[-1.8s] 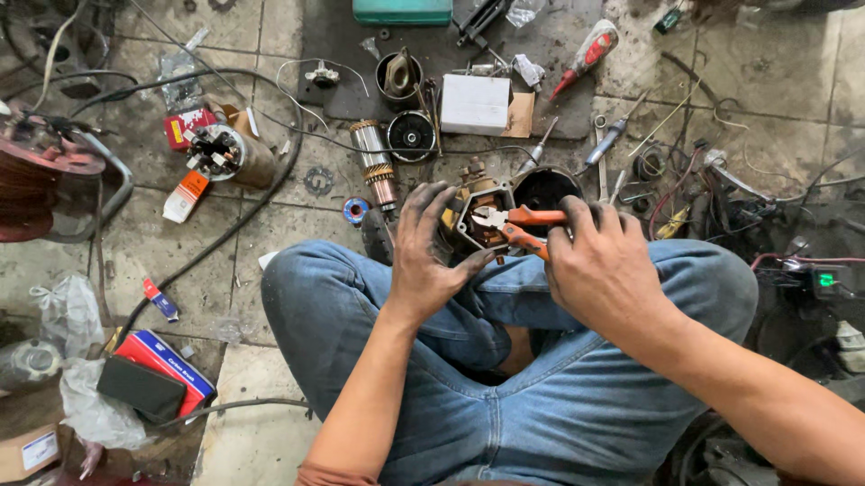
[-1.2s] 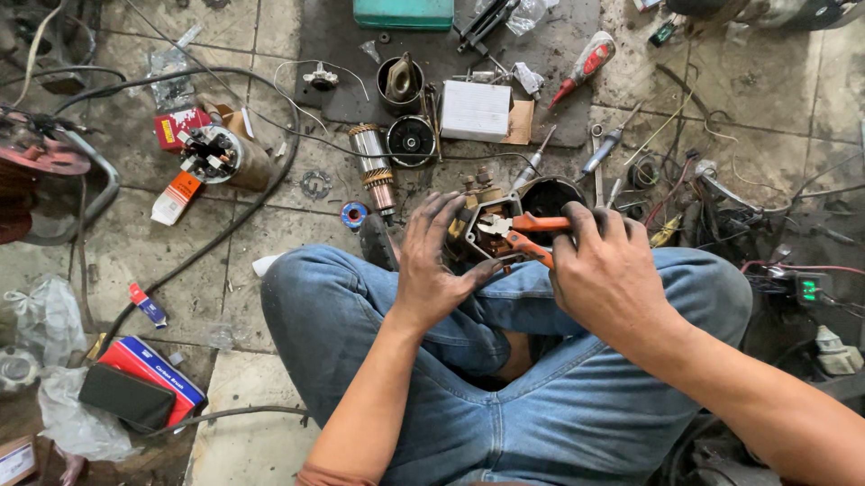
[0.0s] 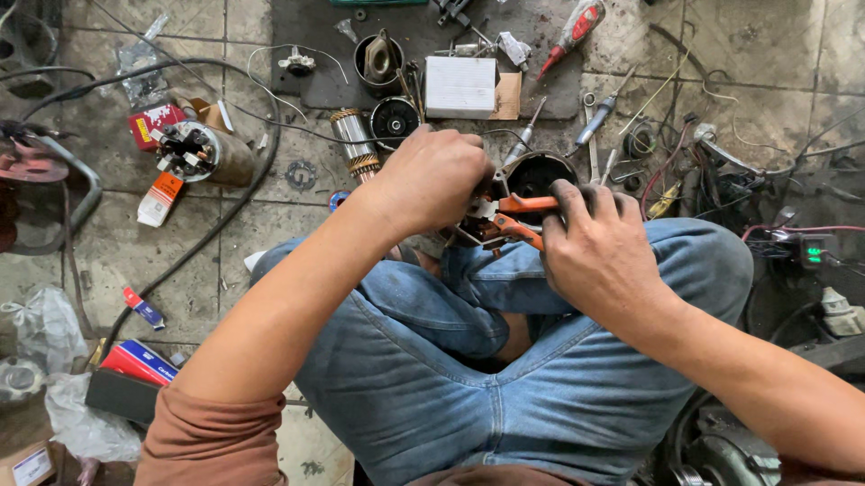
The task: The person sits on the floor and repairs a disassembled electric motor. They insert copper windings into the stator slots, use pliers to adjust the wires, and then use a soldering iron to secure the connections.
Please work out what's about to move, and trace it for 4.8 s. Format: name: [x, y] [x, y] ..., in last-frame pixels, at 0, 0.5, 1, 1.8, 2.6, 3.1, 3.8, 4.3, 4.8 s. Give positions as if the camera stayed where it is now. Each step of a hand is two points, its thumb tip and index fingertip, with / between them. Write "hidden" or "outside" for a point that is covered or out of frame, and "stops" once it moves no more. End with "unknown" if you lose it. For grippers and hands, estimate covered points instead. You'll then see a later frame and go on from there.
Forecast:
orange-handled pliers: [514, 215] [516, 218] [515, 217] [515, 217] [516, 210] [586, 186] [609, 232] [529, 218] [521, 215]
left hand: [463, 189]/[472, 187] [463, 190]/[469, 185] [466, 189]/[472, 185] [470, 186]/[477, 183] [472, 187]/[477, 183] [396, 177]/[392, 164] [235, 254]/[232, 229] [476, 210]/[475, 195] [475, 196]/[473, 187]
right hand: [546, 242]/[558, 216] [553, 243]/[562, 223] [554, 251]/[564, 228] [558, 223]/[565, 194] [563, 214]/[571, 191] [611, 220]/[623, 168] [620, 252]/[644, 220] [568, 248]/[583, 229] [555, 240]/[572, 225]

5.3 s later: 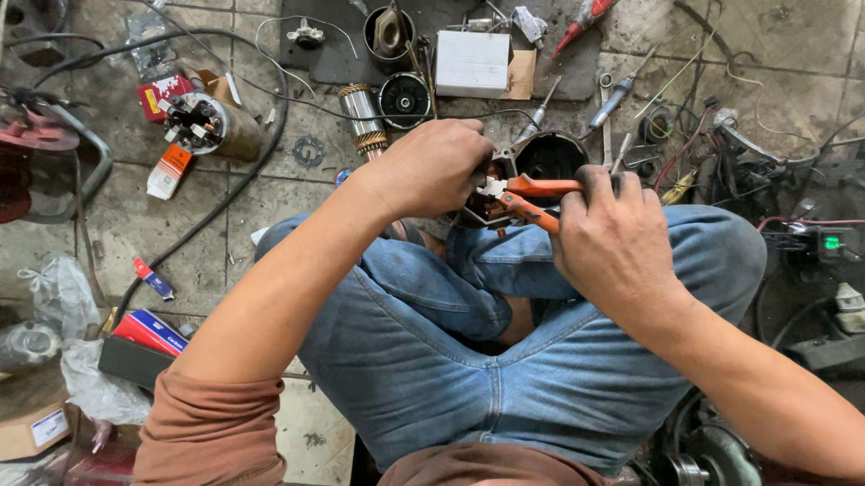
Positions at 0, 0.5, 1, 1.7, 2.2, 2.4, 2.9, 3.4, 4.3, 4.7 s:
orange-handled pliers: [524, 197] [523, 196] [566, 171] [590, 97] [536, 120] stops
metal motor housing with copper contacts: [519, 181] [519, 181] [506, 184] [506, 184] [494, 184] [491, 186] [492, 186] [489, 186] [474, 197] [477, 196]
left hand: [477, 176]/[476, 166] [480, 181]/[475, 164] [430, 130]/[418, 119] [504, 249]/[422, 209] [498, 216]/[451, 167] [497, 216]/[458, 166] [499, 220]/[456, 173] [487, 220]/[458, 163] [304, 33]/[300, 58] [284, 14]/[274, 43]
right hand: [563, 228]/[579, 211] [549, 219]/[574, 207] [596, 200]/[610, 179] [567, 125]/[588, 96] [481, 173]/[484, 115] [467, 189]/[476, 125] [471, 182]/[488, 128] [516, 152]/[500, 102] [525, 116]/[501, 84] outside

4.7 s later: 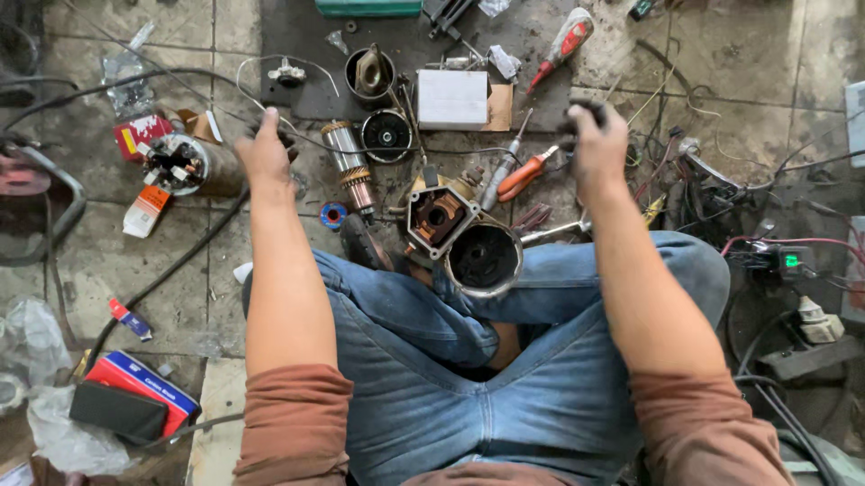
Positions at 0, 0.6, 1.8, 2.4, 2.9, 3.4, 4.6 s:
blue-handled soldering iron: [592, 119] [595, 122] [715, 104] [546, 171] [563, 168] [517, 170] [574, 206]
length of silver solder wire: [247, 62] [239, 62] [388, 245] [413, 253] [377, 242] [378, 223] [368, 272]
left hand: [266, 62]/[256, 87] [280, 38]/[290, 48] [375, 256]/[387, 247] [386, 275]/[371, 262] [425, 277]/[418, 258] [419, 224]/[418, 215] [410, 245]/[400, 240]
right hand: [555, 48]/[547, 42] [555, 112]/[567, 110] [689, 152]/[673, 117] [505, 229]/[514, 219] [511, 220]/[521, 218] [489, 210]/[504, 208] [590, 250]/[584, 209]

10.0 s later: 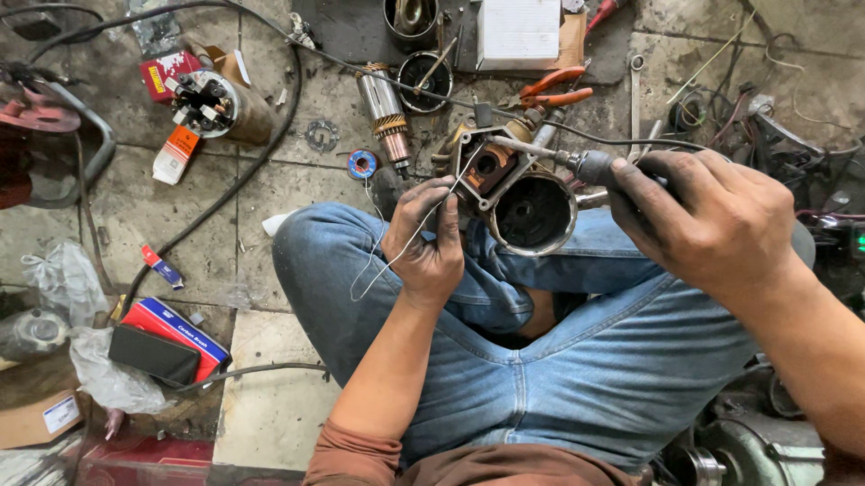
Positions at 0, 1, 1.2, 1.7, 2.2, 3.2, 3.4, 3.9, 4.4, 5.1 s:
blue-handled soldering iron: [595, 166] [591, 169] [591, 169] [594, 167] [596, 166] [602, 140] stops
right hand: [614, 189]/[619, 162] [615, 191]/[615, 166] [613, 190]/[614, 165] [614, 191]/[617, 164] [620, 190]/[619, 163] [640, 157]/[640, 144] [639, 153]/[641, 138] [644, 156]/[640, 144] [652, 172]/[635, 134] [653, 166]/[635, 143]

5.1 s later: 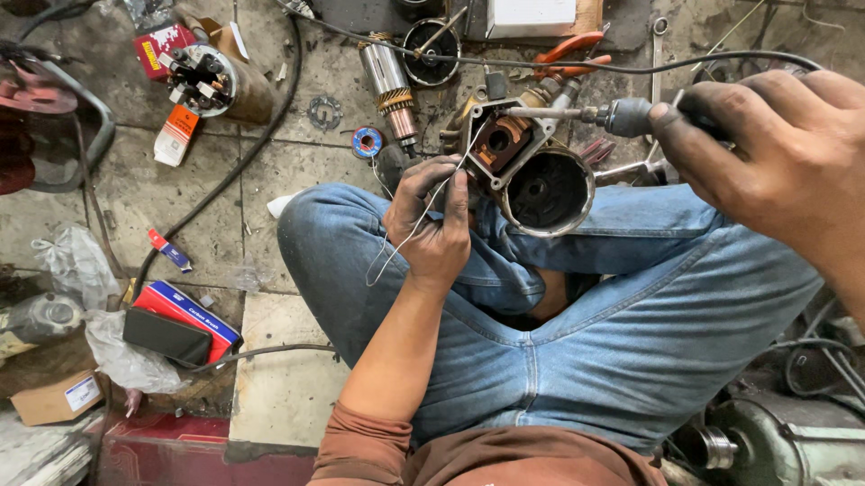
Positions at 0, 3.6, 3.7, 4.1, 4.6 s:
blue-handled soldering iron: [629, 116] hidden outside [729, 8] [629, 97]
length of silver solder wire: [418, 224] [369, 180] [370, 180] [385, 193] [408, 198]
left hand: [461, 175]/[447, 168] [400, 156]/[392, 151] [401, 159]/[393, 152] [422, 164]/[411, 157] [448, 169]/[439, 161]

